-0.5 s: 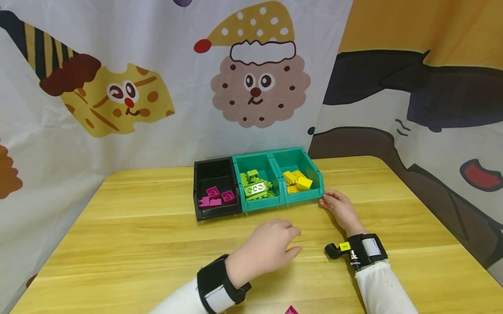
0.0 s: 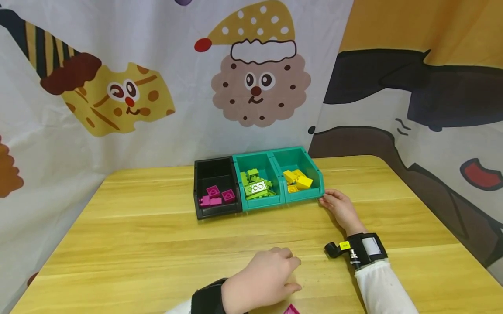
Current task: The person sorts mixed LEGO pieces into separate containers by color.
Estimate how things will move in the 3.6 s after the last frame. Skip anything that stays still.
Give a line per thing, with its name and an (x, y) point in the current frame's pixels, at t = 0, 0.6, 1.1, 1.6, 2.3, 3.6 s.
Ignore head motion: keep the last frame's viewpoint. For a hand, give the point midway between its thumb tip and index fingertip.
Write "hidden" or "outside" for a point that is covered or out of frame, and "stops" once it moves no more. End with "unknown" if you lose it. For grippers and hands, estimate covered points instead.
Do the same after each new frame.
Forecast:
magenta LEGO brick: (292, 310) outside hidden hidden (257, 228) (220, 189)
left hand: (302, 282) outside outside outside (267, 231) (220, 188)

